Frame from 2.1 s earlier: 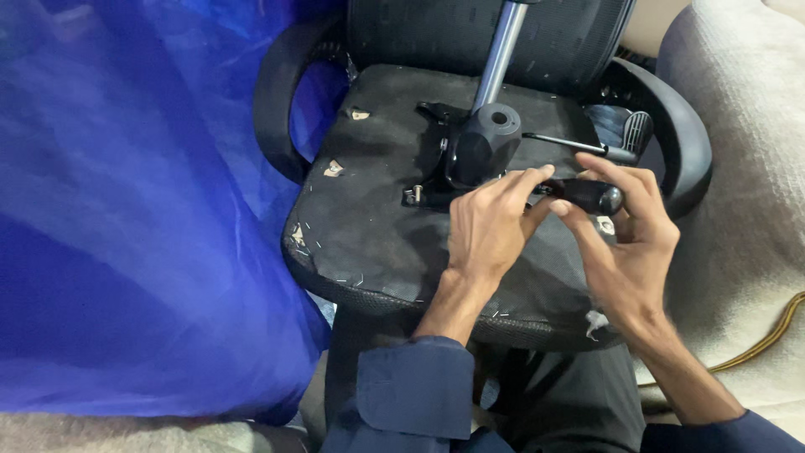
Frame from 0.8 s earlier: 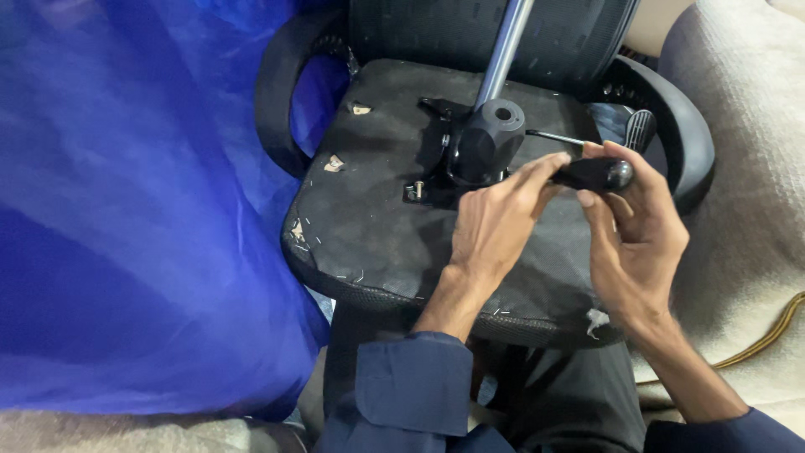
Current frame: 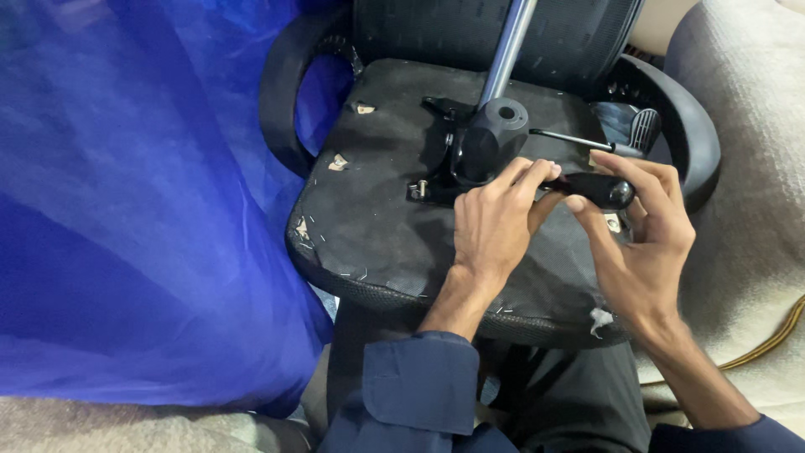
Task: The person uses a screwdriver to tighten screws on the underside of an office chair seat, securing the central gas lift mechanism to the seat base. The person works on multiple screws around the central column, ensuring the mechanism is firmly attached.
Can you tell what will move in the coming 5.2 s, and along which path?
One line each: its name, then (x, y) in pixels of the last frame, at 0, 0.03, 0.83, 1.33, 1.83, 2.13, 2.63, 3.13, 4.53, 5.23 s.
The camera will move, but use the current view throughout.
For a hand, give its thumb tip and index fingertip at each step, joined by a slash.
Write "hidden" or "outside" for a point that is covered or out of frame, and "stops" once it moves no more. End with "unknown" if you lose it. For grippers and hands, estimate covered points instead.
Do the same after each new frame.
black-handled screwdriver: (586, 189) (586, 189) (582, 190) (582, 193) (577, 198) (572, 193) (577, 205) stops
left hand: (562, 193)/(554, 167) (562, 194)/(553, 168) (549, 196)/(528, 178) (556, 164)/(562, 183) (550, 171)/(546, 201) (544, 171)/(549, 189) (547, 174)/(550, 191) (550, 174)/(553, 197) stops
right hand: (573, 203)/(600, 154) (574, 205)/(601, 157) (577, 211)/(598, 153) (588, 205)/(592, 161) (571, 225)/(564, 170) (584, 198)/(591, 176) (564, 224)/(577, 182) (567, 228)/(566, 184) stops

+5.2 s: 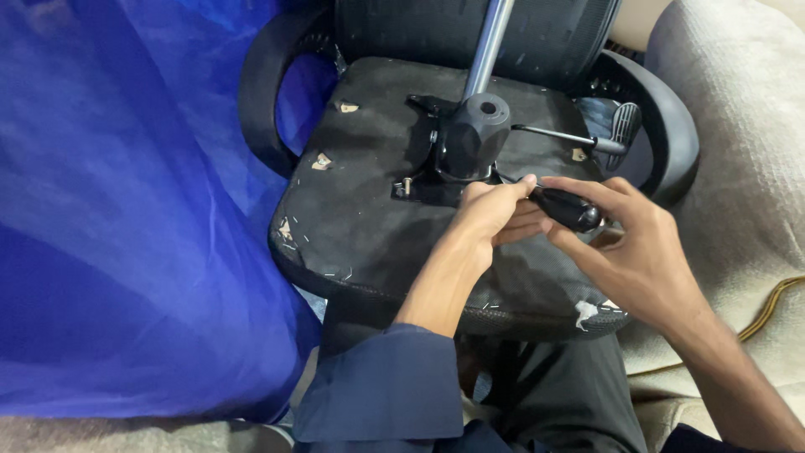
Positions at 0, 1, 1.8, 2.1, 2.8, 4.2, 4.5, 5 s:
black-handled screwdriver: (558, 205) (562, 202) (555, 207) (546, 212) (544, 215) (530, 225) (528, 217) (531, 226)
left hand: (532, 177)/(542, 196) (529, 175)/(544, 192) (521, 188)/(528, 196) (528, 184)/(526, 206) (526, 190)/(530, 209) (517, 192)/(518, 216) (530, 192)/(523, 210) (519, 194)/(516, 215)
right hand: (550, 226)/(547, 179) (549, 218)/(565, 184) (594, 190)/(552, 192) (564, 213)/(562, 190) (577, 205)/(557, 194) (556, 222)/(542, 208) (536, 231)/(552, 199) (550, 225)/(540, 210)

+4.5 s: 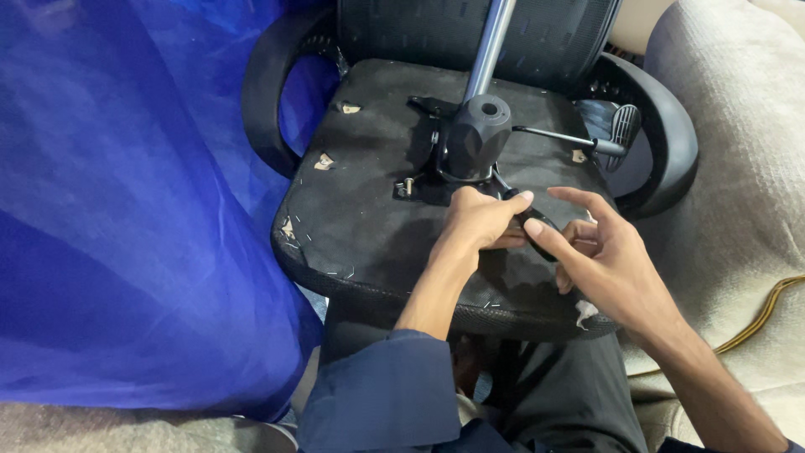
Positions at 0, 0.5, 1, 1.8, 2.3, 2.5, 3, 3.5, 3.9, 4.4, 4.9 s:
left hand: (531, 193)/(524, 211) (521, 195)/(517, 216) (519, 199)/(523, 214) (519, 197)/(526, 213) (527, 199)/(519, 218) (519, 195)/(527, 214) (529, 201)/(507, 222) (523, 197)/(510, 219) (520, 201)/(526, 210) (527, 199)/(525, 217) (529, 203)/(509, 224)
right hand: (537, 232)/(554, 200) (551, 226)/(541, 211) (557, 211)/(533, 207) (555, 211)/(518, 204) (525, 238)/(545, 201) (545, 213)/(530, 205) (519, 241)/(545, 197) (532, 235)/(539, 205) (541, 215)/(515, 208) (521, 241)/(544, 208) (533, 237)/(555, 201)

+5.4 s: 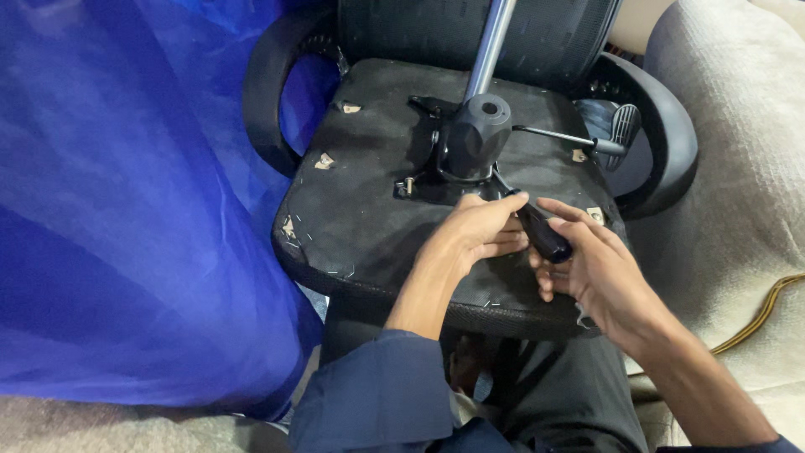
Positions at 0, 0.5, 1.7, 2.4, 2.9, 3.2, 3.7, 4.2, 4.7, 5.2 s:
black-handled screwdriver: (536, 226) (528, 228) (533, 222) (549, 206) (552, 203) (559, 194) (555, 195) (559, 181) (569, 168) (564, 170)
left hand: (522, 194)/(526, 215) (521, 197)/(522, 215) (526, 193)/(520, 227) (524, 222)/(518, 184) (531, 207)/(526, 181) (535, 204)/(544, 164) (534, 204)/(530, 171) (533, 183)/(522, 161) (536, 186)/(537, 155) (534, 184)/(536, 149)
right hand: (560, 219)/(536, 200) (561, 208)/(522, 200) (548, 230)/(542, 206) (549, 230)/(582, 184) (540, 220)/(562, 179) (554, 215)/(580, 174) (544, 214)/(565, 173) (542, 200)/(567, 150) (550, 187)/(570, 143) (548, 189)/(572, 148)

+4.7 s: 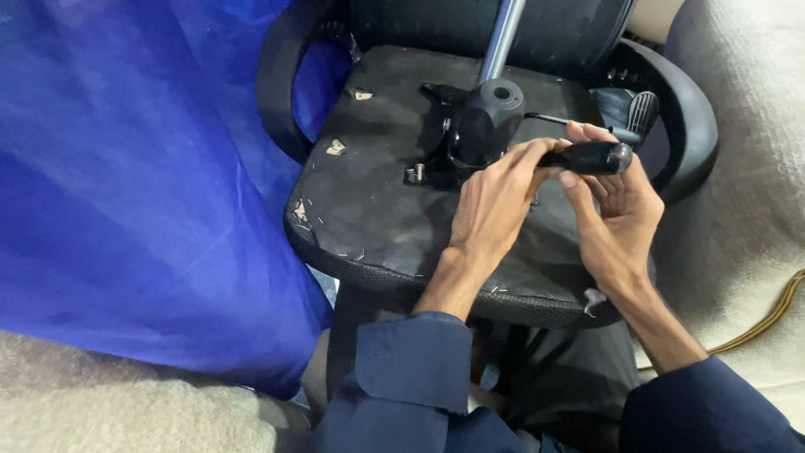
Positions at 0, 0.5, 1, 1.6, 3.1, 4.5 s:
black-handled screwdriver: (586, 157) (581, 159) (582, 163) (580, 163) (578, 172) (587, 170)
right hand: (565, 177)/(587, 131) (564, 178)/(589, 136) (563, 178)/(590, 138) (562, 182)/(587, 137) (549, 194)/(574, 139) (566, 184)/(594, 142)

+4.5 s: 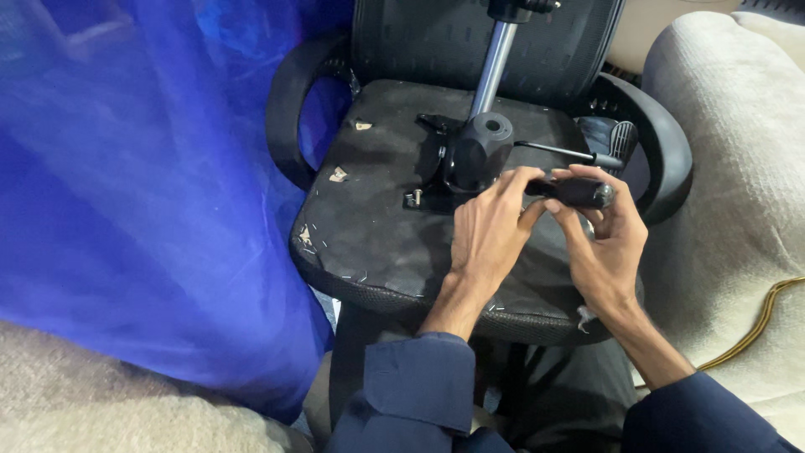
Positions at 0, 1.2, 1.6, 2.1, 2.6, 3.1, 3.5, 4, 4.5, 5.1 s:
left hand: (548, 202)/(536, 176) (545, 208)/(530, 182) (543, 197)/(534, 174) (544, 196)/(537, 163) (546, 197)/(543, 161) (546, 199)/(529, 175) (544, 192)/(522, 173) (547, 196)/(530, 168) (552, 194)/(538, 161) (551, 197)/(539, 164)

